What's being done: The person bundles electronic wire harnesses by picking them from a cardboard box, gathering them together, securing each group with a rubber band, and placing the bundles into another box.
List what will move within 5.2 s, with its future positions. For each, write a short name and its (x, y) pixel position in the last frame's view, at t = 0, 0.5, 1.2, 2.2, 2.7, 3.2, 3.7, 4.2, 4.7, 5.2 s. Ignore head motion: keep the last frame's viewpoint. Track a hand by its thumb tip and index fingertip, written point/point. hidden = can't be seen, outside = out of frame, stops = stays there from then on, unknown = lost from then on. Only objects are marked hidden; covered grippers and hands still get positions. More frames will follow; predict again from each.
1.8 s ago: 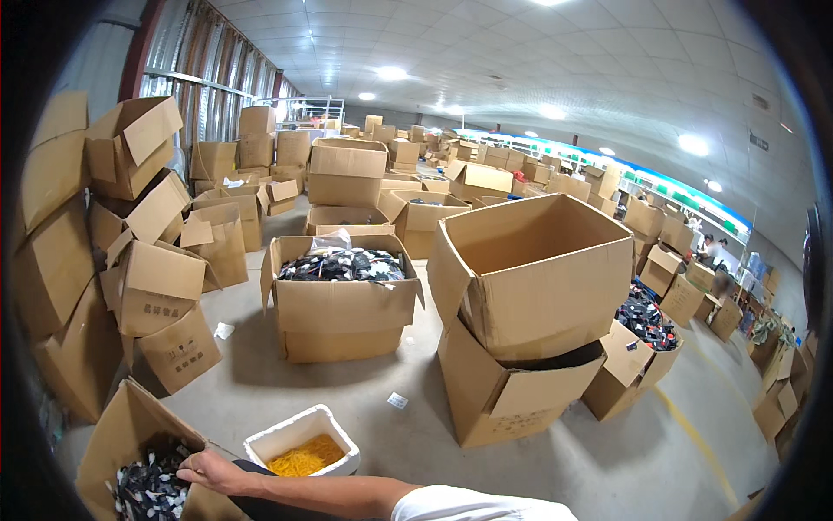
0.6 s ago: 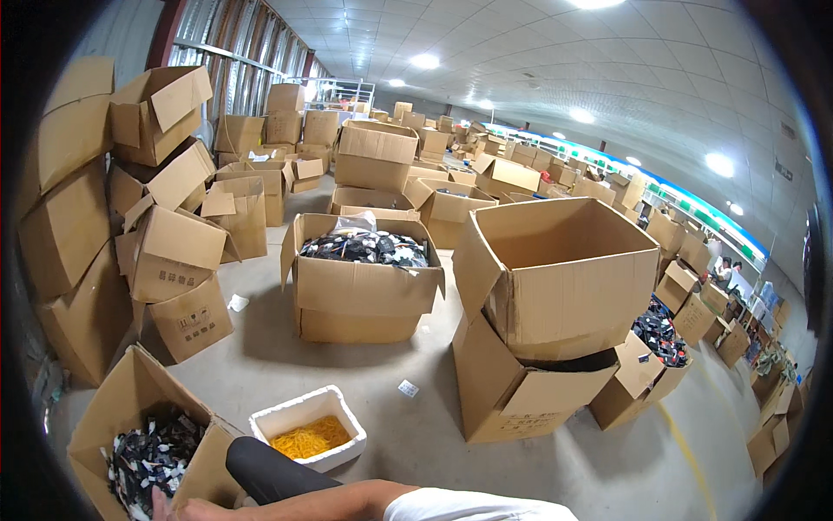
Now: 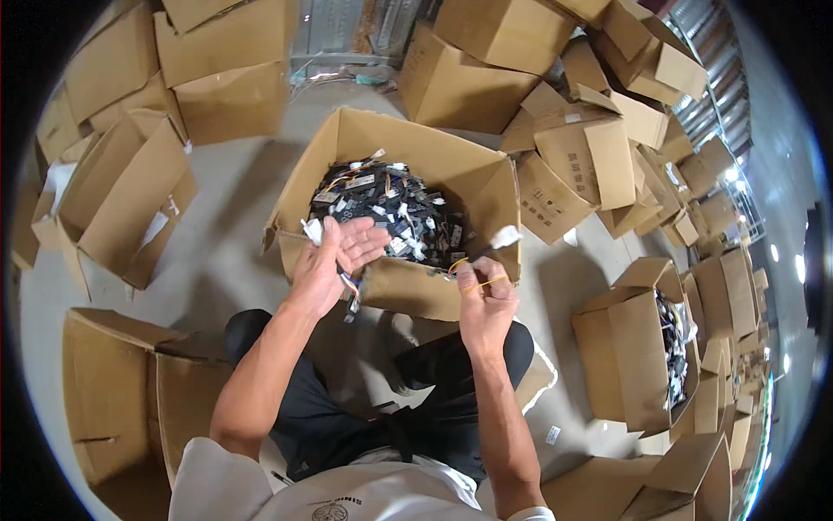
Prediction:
bundle of wire harnesses with white connectors: (336, 264) (351, 271) (294, 249) hidden hidden (79, 313) (210, 234) (280, 237) (286, 240) (379, 212)
yellow rubber band: (479, 276) (456, 311) hidden hidden hidden hidden hidden hidden hidden hidden
left hand: (331, 221)/(376, 224) (358, 239)/(376, 260) (249, 237)/(281, 216) unknown
right hand: (460, 271)/(464, 271) (438, 296)/(436, 289) (460, 447)/(457, 434) (334, 422)/(327, 407) (283, 397)/(276, 381) (435, 342)/(429, 337) (430, 221)/(426, 201) (404, 203)/(410, 203) (441, 193)/(445, 190) (418, 201)/(406, 190)

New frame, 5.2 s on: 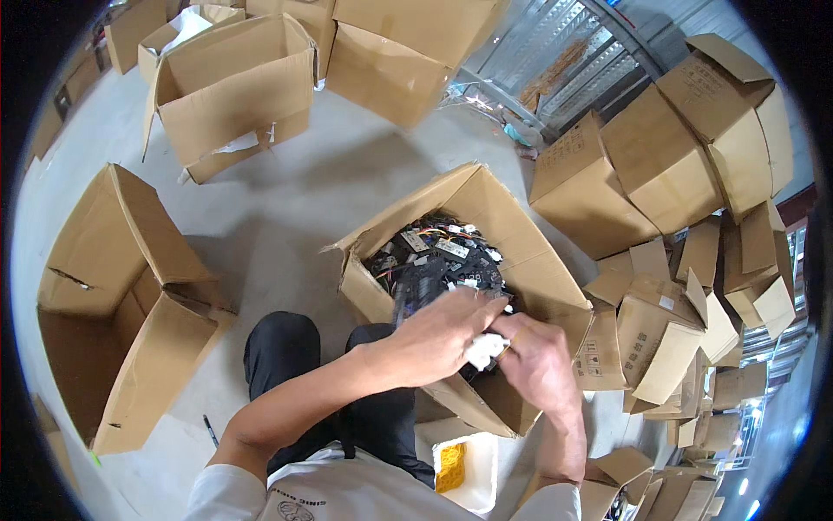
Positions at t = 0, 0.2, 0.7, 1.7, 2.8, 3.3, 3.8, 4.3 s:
bundle of wire harnesses with white connectors: (456, 326) (434, 338) (348, 368) (454, 274) (348, 339) (335, 332) (463, 291) (451, 305)
yellow rubber band: hidden (561, 345) (554, 325) (538, 285) hidden hidden hidden (555, 283)
left hand: (483, 337)/(505, 302) (457, 352)/(450, 344) (371, 387)/(378, 395) (473, 289)/(481, 278) (363, 338)/(374, 343) (359, 339)/(371, 342) (478, 312)/(487, 293) (457, 324)/(463, 293)
right hand: (496, 340)/(493, 324) (526, 337)/(518, 306) (480, 237)/(506, 214) (491, 278)/(499, 253) (473, 331)/(480, 311) (513, 293)/(512, 296) (539, 284)/(538, 281) (533, 263)/(524, 284)

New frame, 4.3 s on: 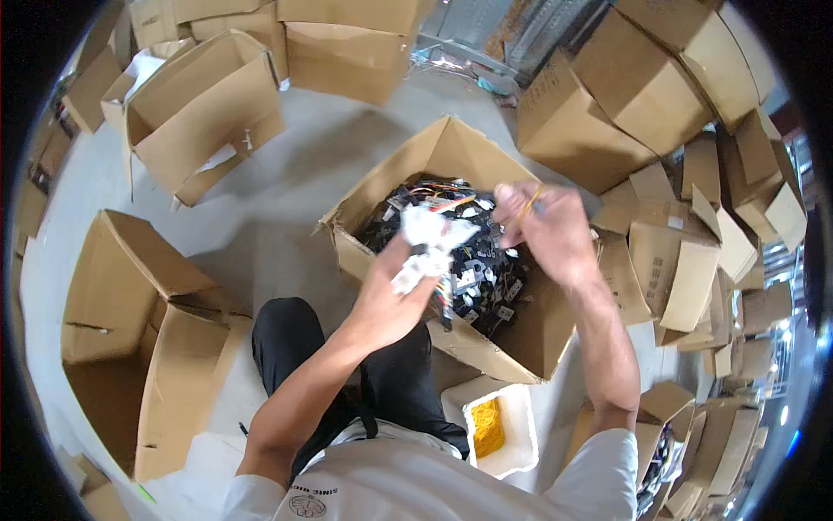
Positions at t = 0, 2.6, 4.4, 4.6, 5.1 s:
bundle of wire harnesses with white connectors: (429, 250) hidden (302, 287) (356, 259) (418, 243)
left hand: (440, 268)/(439, 236) (474, 259)/(482, 224) (338, 291)/(334, 278) (395, 280)/(392, 258) (452, 253)/(451, 226)
right hand: (499, 188)/(499, 213) (442, 236)/(438, 222) (496, 212)/(503, 214) (505, 224)/(514, 216) (504, 266)/(512, 256)

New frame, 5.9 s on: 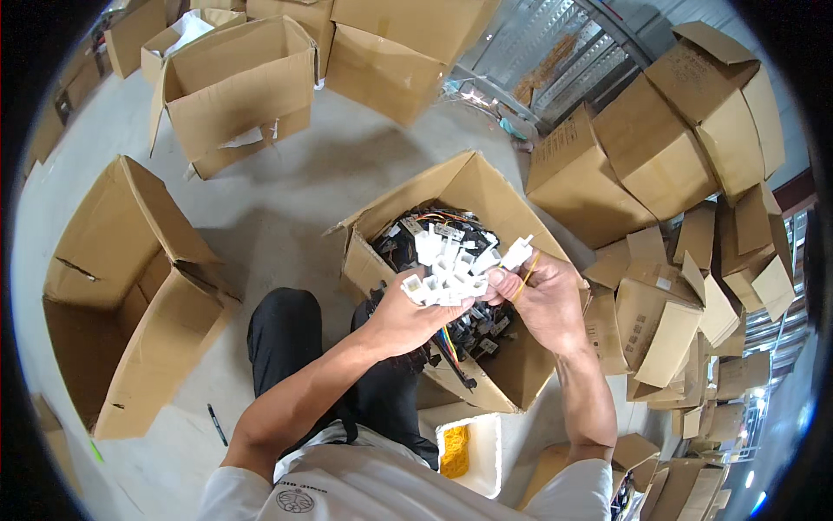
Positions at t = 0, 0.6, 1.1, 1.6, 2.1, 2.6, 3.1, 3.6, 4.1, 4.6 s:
bundle of wire harnesses with white connectors: (445, 280) (435, 288) (341, 302) (322, 307) (319, 304) (340, 290) (395, 250) (357, 262) (205, 274) (298, 311)
yellow rubber band: (526, 276) (552, 276) hidden hidden hidden hidden (490, 205) hidden hidden hidden
left hand: (472, 303)/(475, 282) (455, 314)/(454, 285) (363, 300)/(344, 292) (347, 314)/(325, 300) (355, 302)/(339, 293) (371, 284)/(362, 278) (415, 266)/(421, 237) (358, 286)/(355, 256) (289, 285)/(276, 246) (323, 335)/(316, 304)
right hand: (493, 274)/(489, 272) (485, 295)/(495, 228) (510, 263)/(515, 261) (454, 247)/(470, 217) (472, 239)/(472, 236) (538, 204)/(538, 200) (457, 191)/(437, 203) (301, 181)/(296, 174) (152, 193)/(146, 193) (453, 162)/(445, 158)

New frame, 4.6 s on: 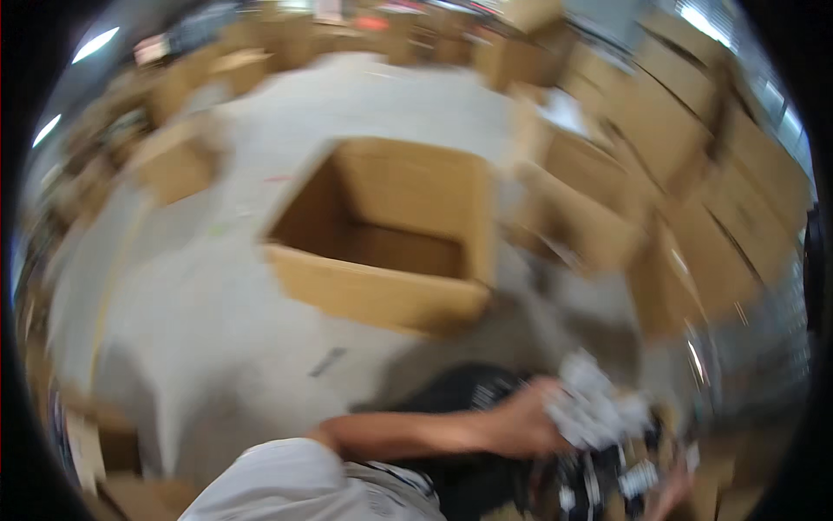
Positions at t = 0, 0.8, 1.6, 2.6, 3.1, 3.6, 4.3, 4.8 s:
bundle of wire harnesses with white connectors: (592, 423) (589, 400) (588, 427) (565, 336) (548, 327) (551, 340) (512, 327) (518, 326)
left hand: (588, 446)/(604, 430) (594, 414)/(609, 400) (605, 446)/(616, 424) (583, 353)/(586, 335) (564, 343)/(565, 324) (563, 347)/(561, 331) (528, 328)/(520, 312) (536, 337)/(535, 317)
right hand: (674, 417)/(672, 410) (664, 438)/(645, 436) (643, 418)/(628, 395) unknown

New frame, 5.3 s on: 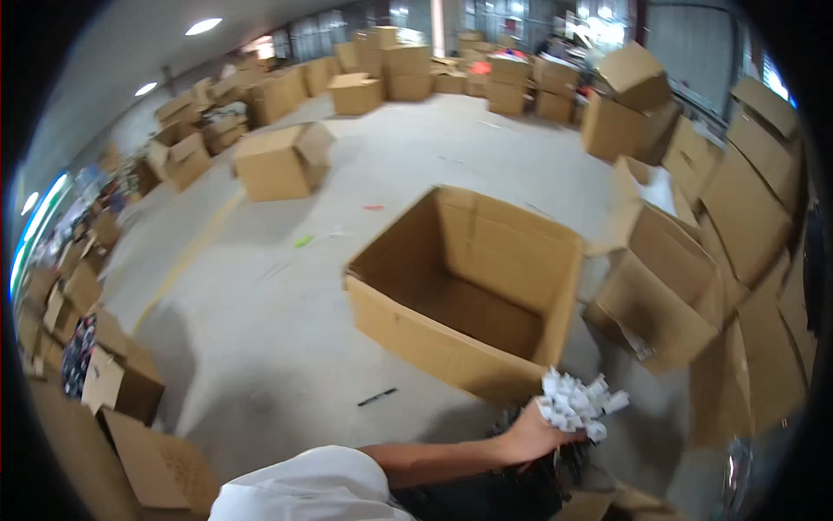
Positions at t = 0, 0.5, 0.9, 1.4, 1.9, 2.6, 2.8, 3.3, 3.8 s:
bundle of wire harnesses with white connectors: (570, 414) (595, 457) (592, 451) (595, 460) (586, 443) (577, 432) (586, 435) outside outside
yellow rubber band: hidden (620, 499) (595, 486) (616, 491) outside hidden hidden hidden hidden
left hand: (585, 431)/(591, 412) (608, 479)/(616, 456) (589, 477)/(611, 450) (598, 477)/(617, 446) (602, 427)/(595, 417) (587, 421)/(580, 406) (598, 431)/(595, 415) outside outside

